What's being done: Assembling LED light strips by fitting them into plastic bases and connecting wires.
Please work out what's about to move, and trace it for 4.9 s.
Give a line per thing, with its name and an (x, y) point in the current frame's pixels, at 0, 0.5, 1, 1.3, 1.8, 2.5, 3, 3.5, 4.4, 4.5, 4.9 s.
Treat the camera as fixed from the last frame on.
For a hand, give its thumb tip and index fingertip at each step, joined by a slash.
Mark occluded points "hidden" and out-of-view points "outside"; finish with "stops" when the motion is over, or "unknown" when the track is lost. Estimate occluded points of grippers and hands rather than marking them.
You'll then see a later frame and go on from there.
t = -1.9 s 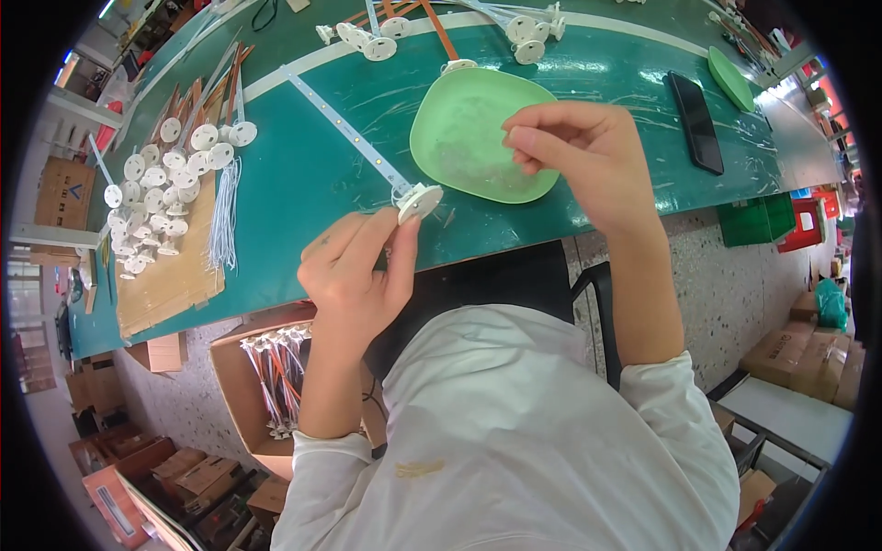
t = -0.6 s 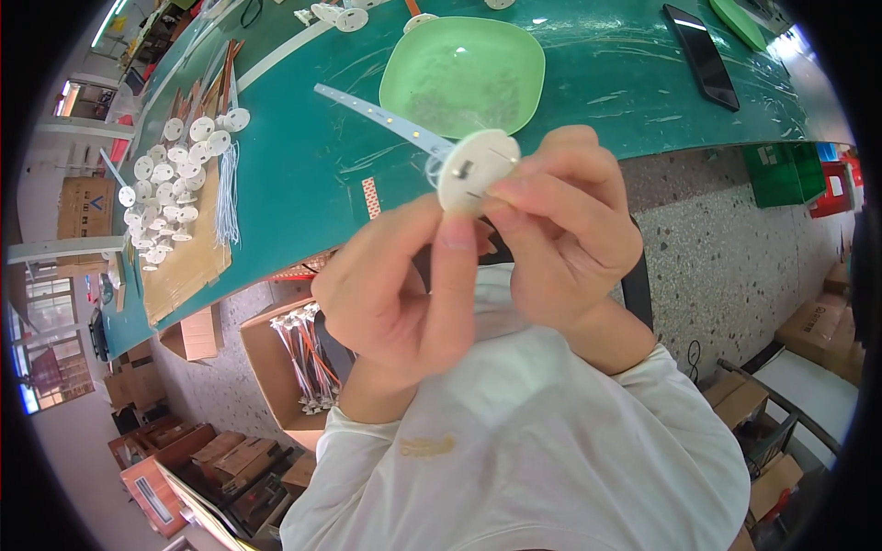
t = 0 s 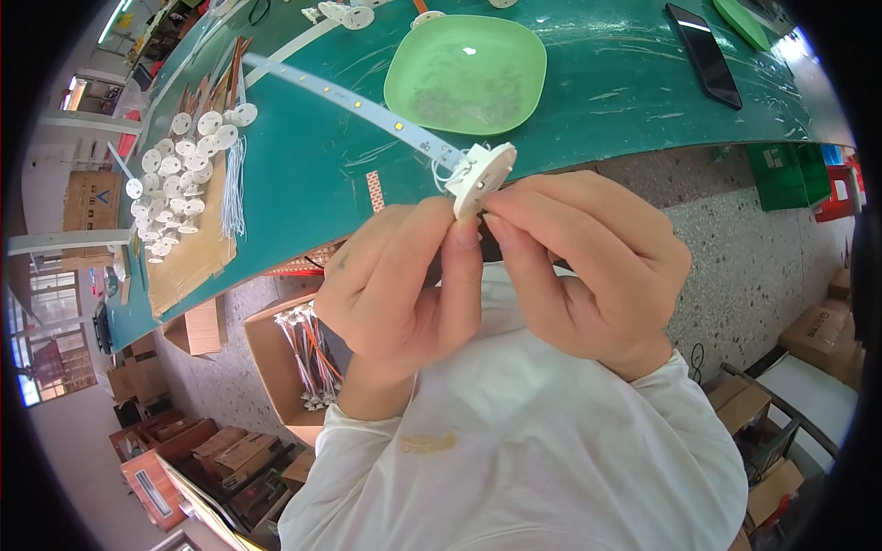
LED strip with white round base: (393, 124) (382, 166) (353, 119) (199, 92) (202, 94) hidden hidden hidden hidden hidden hidden
LED strip with white round base: (422, 11) (422, 11) (422, 11) (422, 11) (422, 11) outside outside (404, 66) (383, 113) (376, 94) (327, 102)
left hand: (453, 209)/(450, 196) (463, 208)/(460, 194) (433, 201)/(408, 198) (267, 124)/(254, 127) (173, 132)/(167, 139) (253, 118)/(255, 126) (488, 190)/(443, 157) (397, 232)/(439, 175) (391, 261)/(462, 187) (388, 256)/(460, 181) (348, 239)/(404, 162)
right hand: (502, 210)/(508, 194) (501, 203)/(503, 194) (532, 147)/(523, 128) (597, 127)/(590, 115) (474, 3)/outside outside (453, 134)/(474, 110) (474, 271)/(464, 253) (470, 257)/(461, 255) (469, 243)/(459, 238) (466, 87)/(446, 59)

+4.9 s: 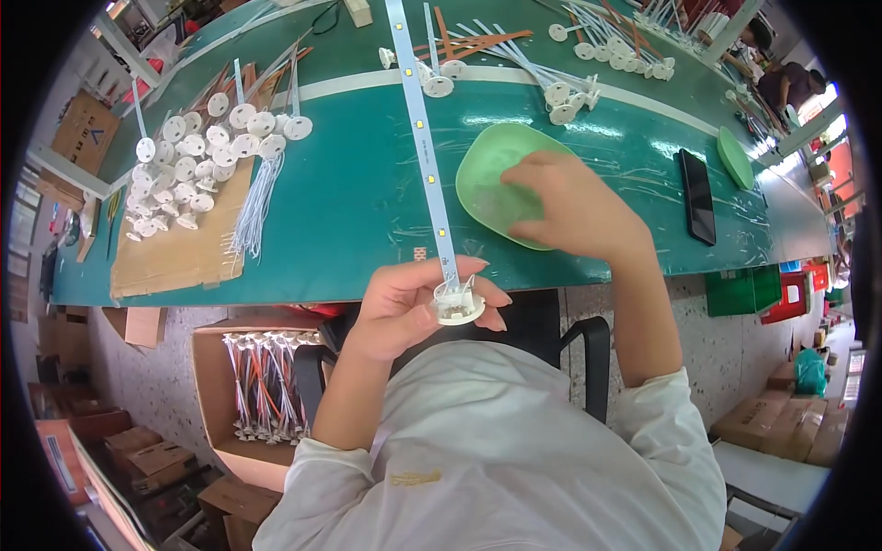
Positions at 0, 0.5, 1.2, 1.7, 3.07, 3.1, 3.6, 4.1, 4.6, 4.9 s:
LED strip with white round base: (431, 179) (410, 162) (425, 150) (405, 181) (364, 151) (368, 107) hidden hidden hidden hidden
left hand: (422, 314)/(478, 258) (418, 270)/(454, 224) (437, 248)/(475, 177) (406, 275)/(455, 197) (504, 269)/(500, 198) (491, 249)/(489, 187) (205, 121)/(192, 117) (231, 39)/(253, 12) (126, 109)/(127, 87) (164, 28)/(162, 15)
right hand: (521, 198)/(515, 168) (531, 190)/(532, 180) (498, 284)/(496, 279) (508, 301)/(508, 302) (523, 277)/(525, 263) (520, 269)/(523, 254) (598, 180)/(604, 175) (595, 191)/(600, 188) (594, 189)/(598, 185) (585, 204)/(589, 200)

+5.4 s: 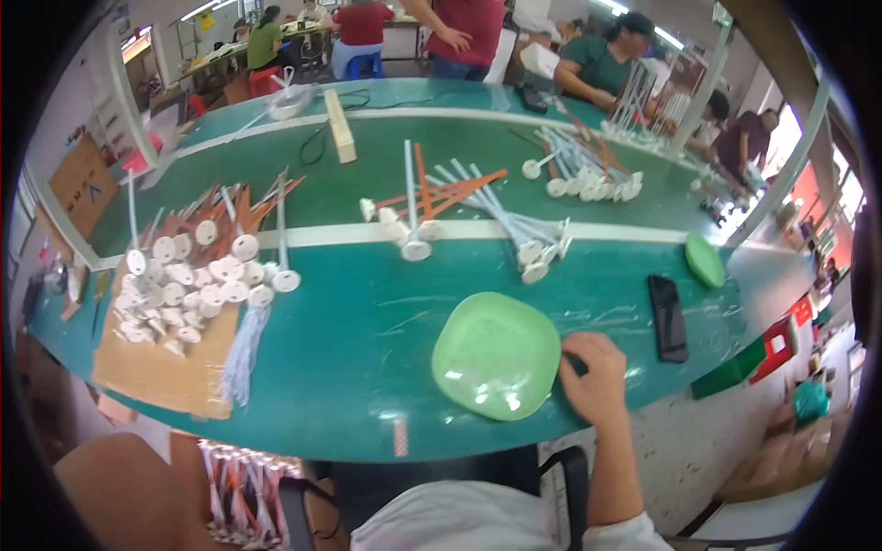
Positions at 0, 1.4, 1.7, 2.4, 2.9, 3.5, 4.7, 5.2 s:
LED strip with white round base: (412, 207) (425, 191) (424, 286) (451, 339) (377, 297) (341, 311) (355, 384) (402, 405)
right hand: (564, 364)/(567, 356) (435, 249)/(435, 242) (492, 420)/(491, 417) (499, 480)/(503, 473) (496, 415)/(490, 397) (495, 371)/(496, 370) (479, 465)/(483, 458) (496, 452)/(501, 450)

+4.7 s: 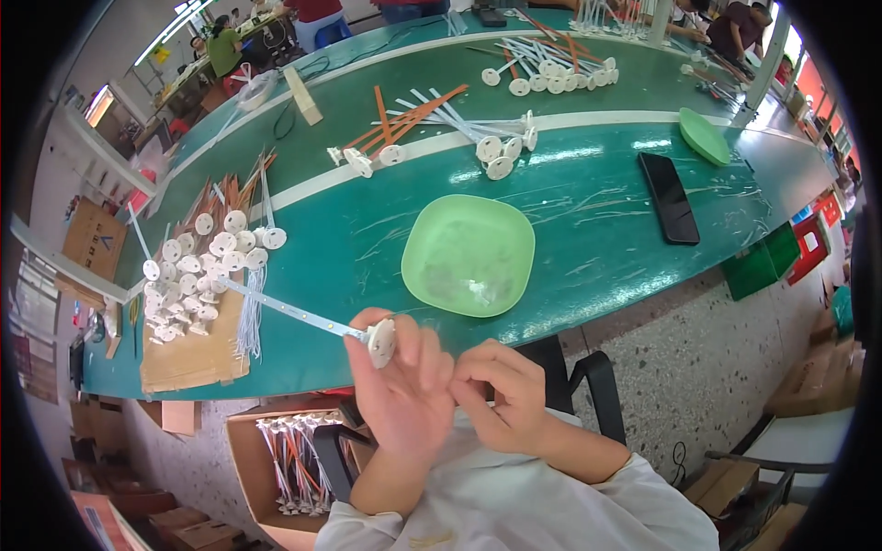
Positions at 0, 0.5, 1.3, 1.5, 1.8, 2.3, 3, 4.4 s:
LED strip with white round base: (306, 317) (346, 326) (254, 176) (199, 189) hidden hidden hidden hidden
LED strip with white round base: (384, 121) (384, 121) (384, 121) (384, 121) (384, 121) (369, 116) (368, 250) (397, 269)
left hand: (335, 337)/(375, 315) (368, 363)/(435, 324) (257, 228)/(271, 259) (212, 230)/(198, 250) (216, 230)/(190, 227) (368, 256)/(352, 240) (424, 397)/(430, 348) (437, 419)/(452, 375)
right hand: (453, 382)/(452, 374) (455, 365)/(454, 361) (487, 322)/(489, 303) (502, 309)/(505, 304) (431, 171)/(429, 155) (409, 180)/(392, 169) (459, 409)/(441, 401) (474, 401)/(470, 396)

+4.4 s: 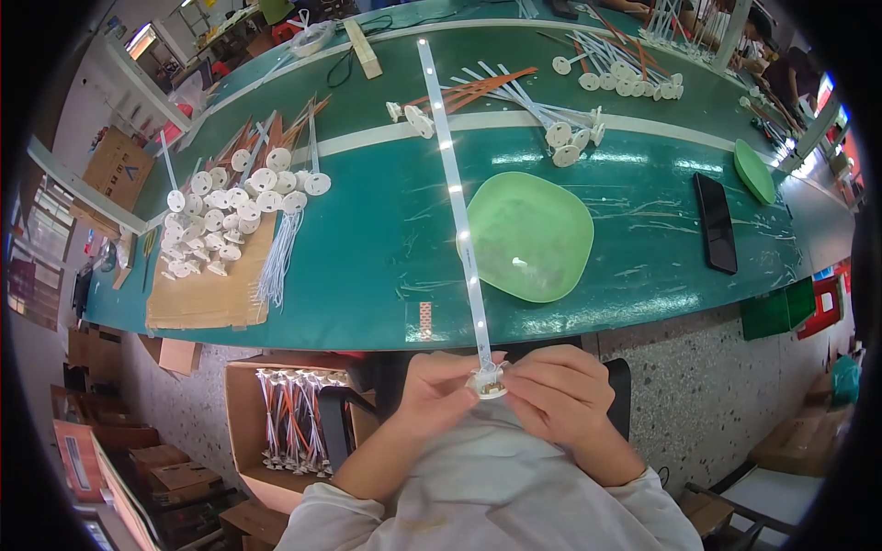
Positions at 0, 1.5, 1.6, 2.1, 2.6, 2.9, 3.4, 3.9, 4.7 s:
LED strip with white round base: (462, 234) (630, 307) (631, 305) (553, 248) (599, 245) (602, 267) (603, 267) (424, 243) (450, 226)
left hand: (467, 398)/(489, 354) (494, 402)/(495, 358) (496, 403)/(497, 359) (487, 385)/(479, 341) (492, 392)/(484, 348) (498, 389)/(489, 347) (490, 382)/(485, 344) (448, 389)/(458, 349) (447, 388)/(464, 359)
right hand: (508, 385)/(510, 380) (501, 380)/(498, 360) (502, 381)/(499, 361) (506, 374)/(508, 358) (498, 373)/(497, 362) (498, 379)/(497, 365) (497, 381)/(499, 362) (490, 383)/(502, 363) (487, 379)/(490, 372)

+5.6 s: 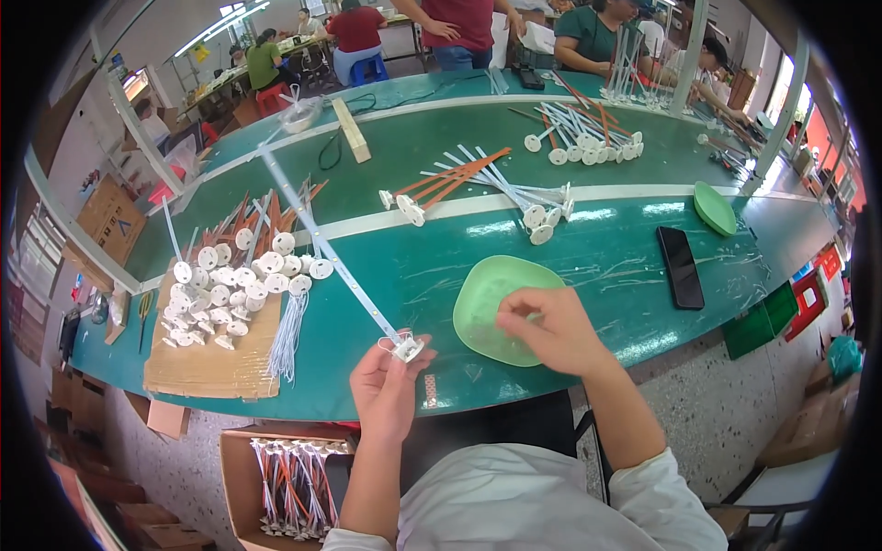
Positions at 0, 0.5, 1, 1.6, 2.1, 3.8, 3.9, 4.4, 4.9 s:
LED strip with white round base: (338, 264) (404, 253) (352, 253) (365, 306) (383, 352) hidden hidden hidden hidden
LED strip with white round base: (445, 190) (445, 190) (445, 190) (445, 190) (445, 190) (428, 188) (428, 206) (399, 201) (457, 319)
left hand: (397, 358)/(404, 334) (442, 353)/(468, 316) (411, 340)/(423, 307) (423, 370)/(440, 333) (452, 398)/(457, 343) (404, 228)/(394, 220) (400, 240)/(390, 230) (402, 315)/(396, 290) (474, 470)/(490, 421)
right hand: (502, 323)/(502, 319) (479, 387)/(480, 383) (518, 334)/(515, 322) (490, 403)/(494, 401) (494, 393)/(493, 391) (580, 311)/(585, 305) (582, 308)/(586, 304) (572, 356)/(584, 352) (507, 453)/(514, 452)

